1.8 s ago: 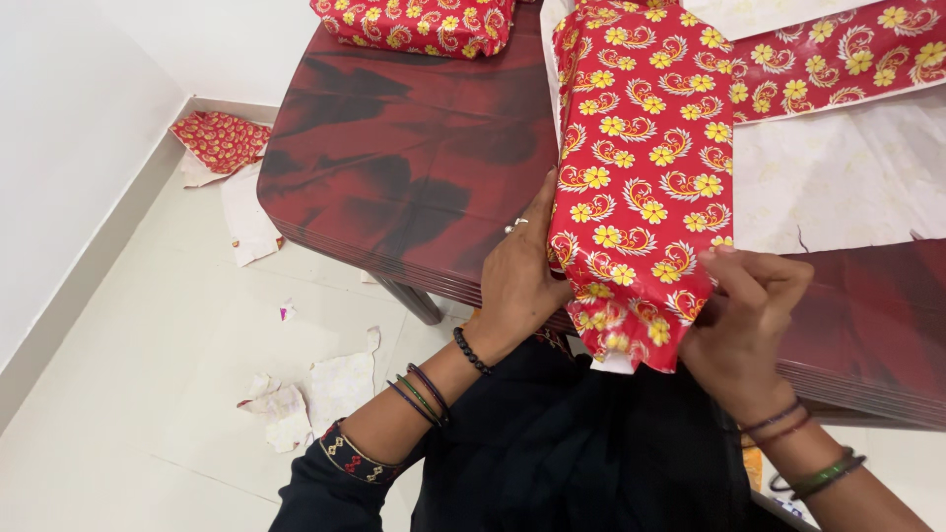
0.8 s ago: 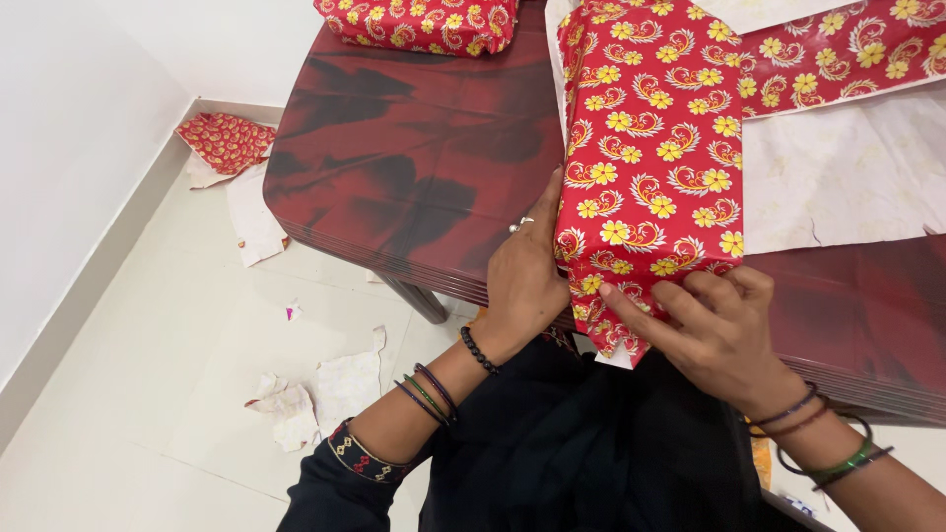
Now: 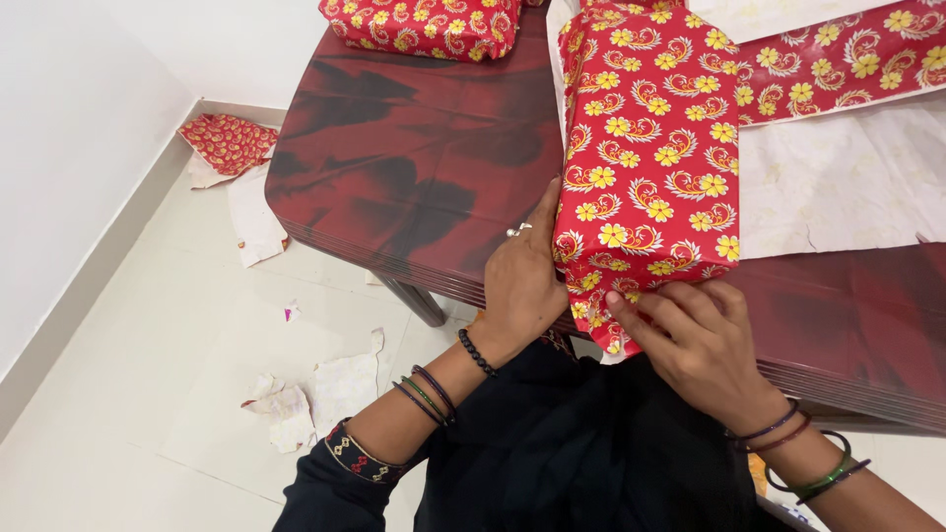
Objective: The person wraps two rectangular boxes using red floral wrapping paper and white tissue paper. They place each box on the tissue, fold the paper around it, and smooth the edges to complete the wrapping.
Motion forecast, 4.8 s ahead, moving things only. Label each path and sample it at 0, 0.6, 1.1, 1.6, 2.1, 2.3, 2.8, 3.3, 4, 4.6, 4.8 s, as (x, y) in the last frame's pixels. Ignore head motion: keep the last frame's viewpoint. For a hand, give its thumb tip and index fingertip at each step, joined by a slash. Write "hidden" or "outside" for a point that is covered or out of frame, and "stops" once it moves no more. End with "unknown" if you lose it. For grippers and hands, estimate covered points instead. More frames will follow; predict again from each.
left hand: (594, 258)/(547, 172) (580, 301)/(560, 175) (592, 282)/(552, 169) (591, 277)/(554, 172) (586, 276)/(556, 174) (586, 274)/(556, 172) (560, 295)/(560, 178) (591, 300)/(526, 147) (633, 264)/(632, 234) stops
right hand: (640, 330)/(613, 295) (648, 316)/(621, 289) (649, 294)/(636, 277) (655, 281)/(656, 273) (647, 277)/(654, 268) (649, 275)/(654, 266) (644, 264)/(695, 267) (642, 254)/(678, 245) (708, 241)/(720, 220) (664, 260)/(685, 222) (737, 200)/(732, 165)

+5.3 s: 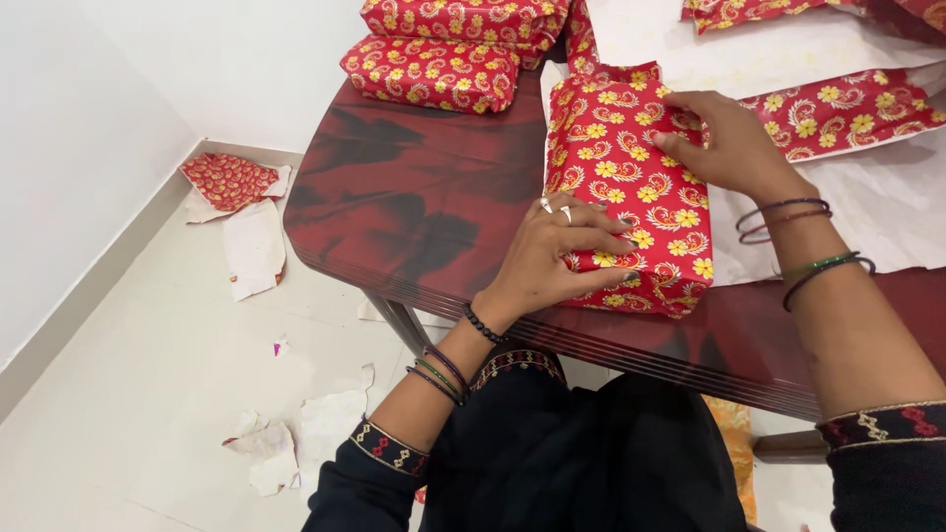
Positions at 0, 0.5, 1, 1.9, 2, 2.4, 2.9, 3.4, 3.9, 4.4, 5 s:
box wrapped in red floral paper: (627, 191) (616, 200) (635, 220) (528, 171) (519, 168) (519, 170) (515, 172) (515, 173) (508, 167) (509, 164) (504, 157)
left hand: (625, 275)/(622, 256) (584, 273)/(591, 250) (499, 178)/(502, 175) (456, 106)/(447, 81) (453, 102)/(447, 78) (454, 103)/(447, 77) (459, 98)/(452, 72) (442, 86)/(420, 70) (458, 251)/(441, 172) (478, 243)/(441, 183) (493, 235)/(452, 182)
right hand: (660, 136)/(672, 98) (665, 154)/(685, 98) (735, 245)/(745, 233) (550, 255)/(528, 217) (531, 253)/(510, 214) (612, 165)/(598, 140) (605, 214)/(583, 205) (602, 218)/(595, 205) (607, 212)/(593, 203) (595, 229)/(593, 208) (576, 212)/(580, 155)

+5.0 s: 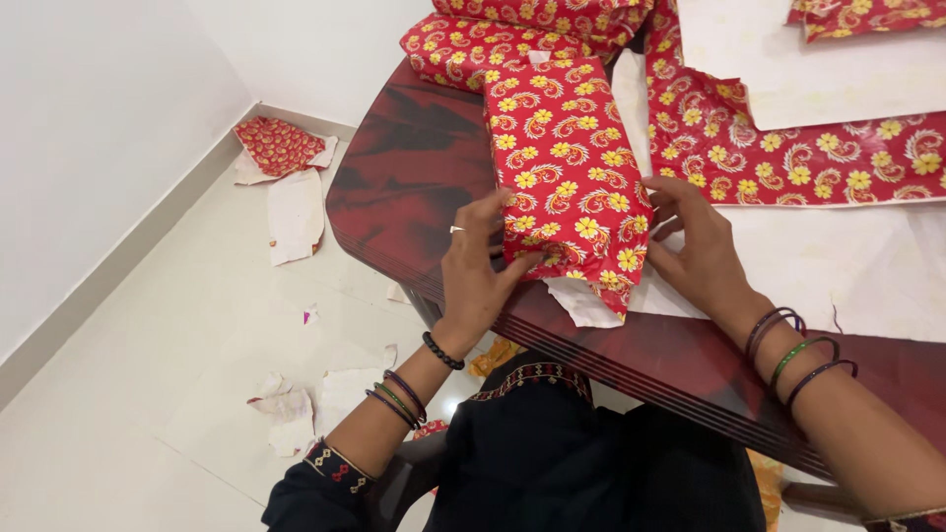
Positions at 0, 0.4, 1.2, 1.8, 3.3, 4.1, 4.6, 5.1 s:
left hand: (541, 252)/(505, 192) (553, 254)/(525, 203) (557, 253)/(554, 212) (553, 284)/(572, 246) (554, 259)/(579, 252) (557, 262)/(580, 250) (557, 263)/(573, 243) (585, 245)/(571, 212)
right hand: (635, 236)/(649, 176) (640, 242)/(635, 201) (598, 248)/(616, 209) (581, 246)/(614, 206) (597, 253)/(614, 240) (601, 299)/(600, 273) (614, 253)/(612, 241) (603, 245)/(621, 239)

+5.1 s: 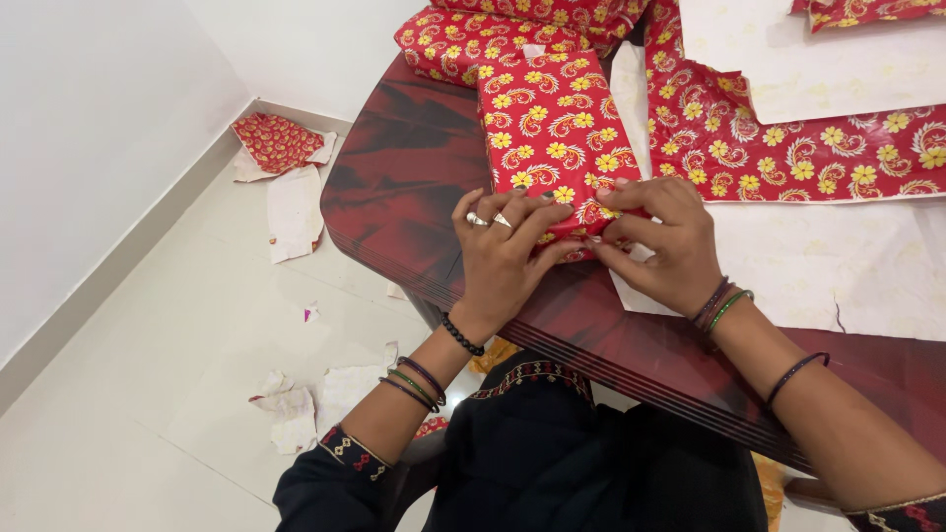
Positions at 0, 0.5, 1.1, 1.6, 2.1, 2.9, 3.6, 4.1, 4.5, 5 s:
box wrapped in red floral paper: (557, 152) (561, 155) (559, 159) (559, 157) (560, 158) (564, 152) (573, 155) (617, 169) (612, 205) (614, 254)
left hand: (579, 244)/(563, 210) (584, 246)/(564, 213) (572, 286)/(563, 214) (562, 281)/(567, 214) (578, 250)/(569, 204) (580, 242)/(574, 205) (584, 239)/(575, 201) (552, 274)/(532, 237) (448, 201)/(456, 184) (469, 221)/(474, 217)
right hand: (597, 244)/(615, 238) (595, 230)/(629, 213) (590, 253)/(595, 207) (589, 249)/(594, 209) (588, 243)/(597, 212) (592, 68)/(609, 16) (582, 66)/(561, 55) outside/(664, 9) (833, 139)/(785, 137) (776, 276)/(747, 249)

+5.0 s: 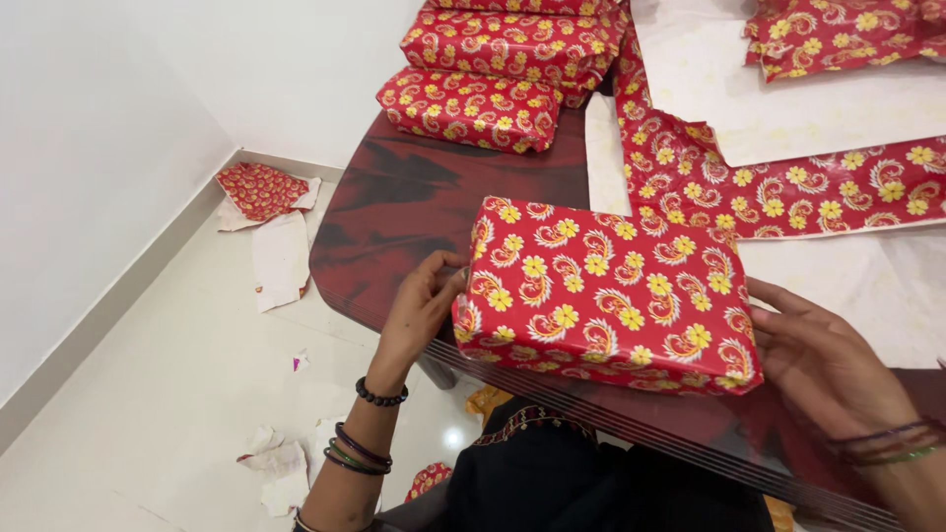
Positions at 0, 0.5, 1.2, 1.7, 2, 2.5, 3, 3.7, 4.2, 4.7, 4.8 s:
box wrapped in red floral paper: (608, 296) (593, 307) (570, 271) (491, 50) (468, 56) (468, 66) (477, 64) (479, 63) (482, 53) stops
left hand: (463, 270)/(468, 264) (461, 284)/(463, 275) (460, 332)/(449, 253) (401, 119)/(387, 59) (390, 114)/(386, 81) (387, 106)/(380, 81) (409, 114)/(392, 100) (404, 118)/(394, 104) (401, 138)/(350, 122) (566, 196)/(538, 158) (588, 211)/(568, 166)
right hand: (766, 312)/(735, 284) (749, 353)/(740, 320) (695, 368)/(717, 303) (575, 149)/(605, 76) (534, 134)/(556, 80) (544, 126)/(556, 96) (548, 118)/(563, 89) (546, 135)/(568, 90) (554, 151)/(586, 97) (575, 203)/(568, 171) (590, 222)/(580, 192)

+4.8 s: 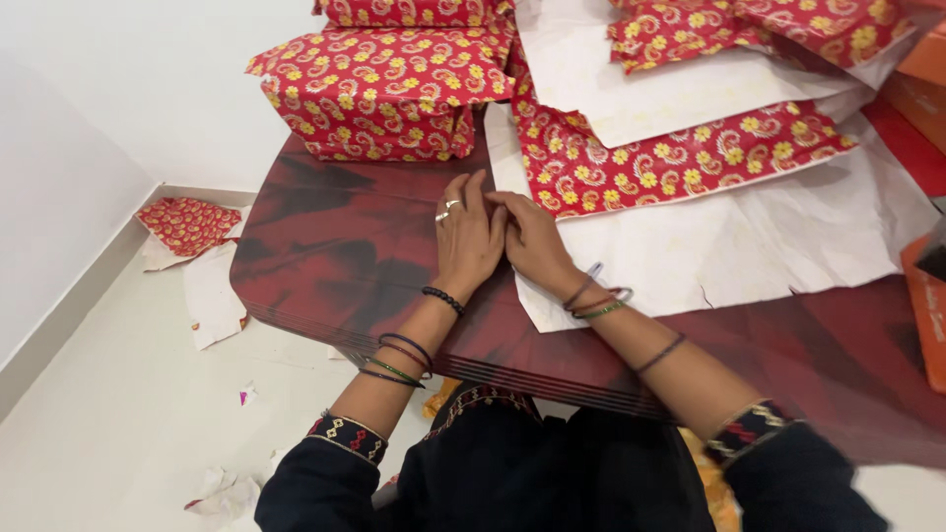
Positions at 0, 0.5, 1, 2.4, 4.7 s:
red floral wrapping paper sheet: (831, 27) (831, 27) (831, 27) (681, 143) (653, 220)
left hand: (502, 210)/(479, 172) (539, 246)/(523, 208) (536, 244)/(523, 209) (555, 259)/(528, 170) (411, 130)/(410, 158)
right hand: (504, 220)/(491, 193) (655, 289)/(658, 243) (804, 106)/(834, 75) (550, 321)/(543, 274) (848, 209)/(845, 150)

